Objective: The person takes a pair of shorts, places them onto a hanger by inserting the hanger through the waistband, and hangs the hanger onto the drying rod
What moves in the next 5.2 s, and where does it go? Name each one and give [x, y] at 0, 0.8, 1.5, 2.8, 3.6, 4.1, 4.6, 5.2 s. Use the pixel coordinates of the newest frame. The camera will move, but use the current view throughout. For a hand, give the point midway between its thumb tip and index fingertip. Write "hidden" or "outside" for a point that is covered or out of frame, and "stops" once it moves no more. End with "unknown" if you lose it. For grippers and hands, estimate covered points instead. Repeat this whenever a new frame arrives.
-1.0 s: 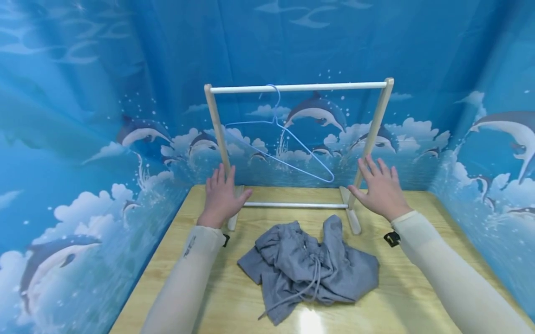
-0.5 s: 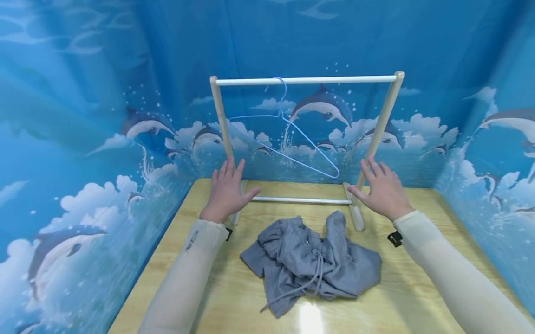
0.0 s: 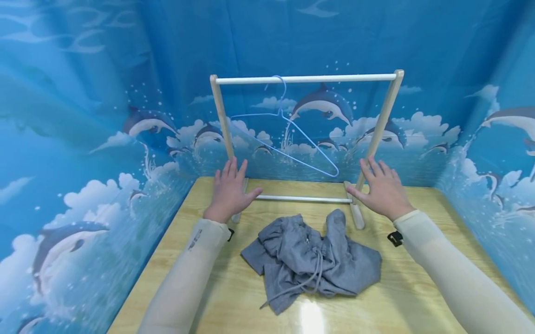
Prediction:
gray drawstring shorts: [312, 260] [312, 260] [312, 260] [304, 264] [306, 262] [307, 269] [307, 271] [300, 259]

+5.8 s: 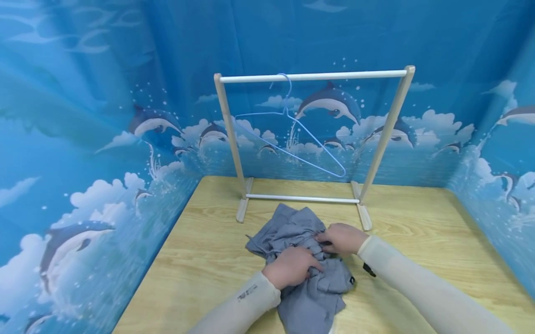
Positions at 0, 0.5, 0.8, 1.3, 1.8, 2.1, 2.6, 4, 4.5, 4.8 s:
gray drawstring shorts: [308, 262] [300, 253] [304, 250] [301, 251] [303, 252] [301, 249] [306, 244] [305, 240] stops
left hand: [317, 274] [294, 263] [295, 258] [293, 249] [297, 252] [300, 253] [302, 241] [288, 247] [283, 243] [291, 247]
right hand: [318, 248] [323, 255] [323, 257] [324, 255] [325, 255] [318, 257] unknown

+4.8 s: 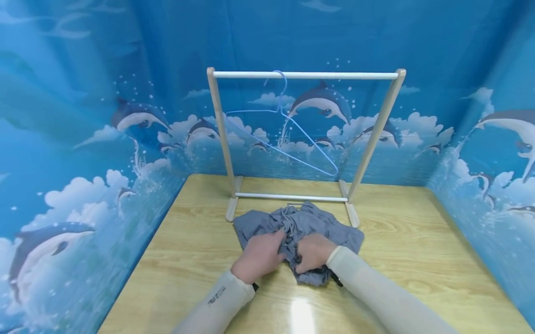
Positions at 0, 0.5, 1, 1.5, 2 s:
left hand: [283, 246] [285, 247] [286, 247] [286, 249] [251, 232]
right hand: [304, 266] [304, 268] [305, 268] [305, 267] [321, 277]

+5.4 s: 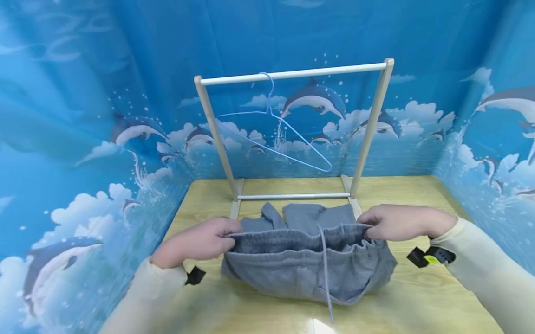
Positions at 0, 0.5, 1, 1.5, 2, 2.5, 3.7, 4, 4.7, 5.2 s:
gray drawstring shorts: [308, 260] [295, 224] [309, 259] [310, 261] [305, 266] [304, 246] [310, 243] [313, 244] [305, 242] [301, 239]
light blue wire hanger: [273, 135] [273, 135] [273, 135] [273, 135] [273, 135] [273, 135] [273, 135] [271, 135] [239, 115] [264, 191]
left hand: [235, 243] [230, 216] [262, 228] [304, 240] [291, 230] [251, 222] [303, 185] [332, 171] [224, 184] [169, 226]
right hand: [366, 237] [360, 231] [355, 228] [355, 239] [355, 242] [350, 201] [338, 203] [336, 206] [335, 202] [338, 197]

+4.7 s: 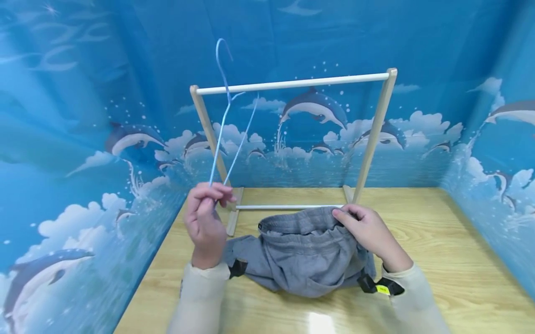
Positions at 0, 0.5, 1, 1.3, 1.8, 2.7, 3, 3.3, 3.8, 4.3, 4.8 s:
gray drawstring shorts: [303, 257] [299, 253] [304, 250] [305, 249] [302, 252] [308, 251] [307, 251] [306, 253] [305, 253] [314, 249] [311, 244]
light blue wire hanger: [234, 125] [260, 204] [260, 214] [262, 210] [259, 212] [264, 204] [272, 207] [300, 219] [310, 216] [335, 205] [340, 193]
left hand: [217, 198] [158, 242] [155, 238] [158, 236] [153, 234] [207, 213] [216, 213] [244, 220] [253, 208] [269, 220] [258, 226]
right hand: [335, 215] [338, 210] [346, 203] [347, 203] [334, 209] [339, 212] [334, 215] [324, 220] [331, 209] [363, 199] [368, 193]

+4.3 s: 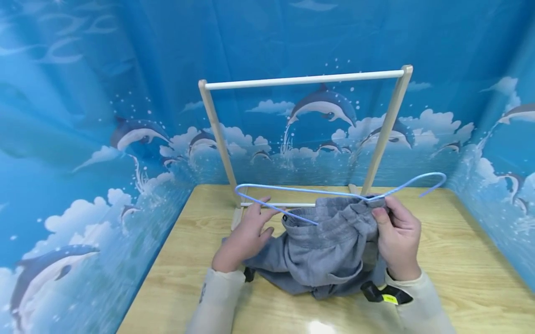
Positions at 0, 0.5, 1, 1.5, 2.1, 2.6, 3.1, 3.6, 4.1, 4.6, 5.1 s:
gray drawstring shorts: [324, 250] [319, 245] [305, 242] [303, 244] [308, 246] [310, 250] [307, 253] [304, 259] [297, 256] [286, 222] [292, 233]
light blue wire hanger: [347, 206] [351, 193] [335, 198] [334, 203] [335, 203] [326, 213] [310, 222] [304, 226] [293, 221] [301, 201] [265, 210]
left hand: [276, 219] [264, 225] [231, 198] [226, 199] [242, 203] [259, 211] [285, 225] [306, 231] [292, 219] [287, 214] [274, 203]
right hand: [376, 201] [380, 195] [361, 199] [352, 203] [353, 202] [340, 211] [317, 222] [308, 225] [314, 242] [313, 230] [281, 255]

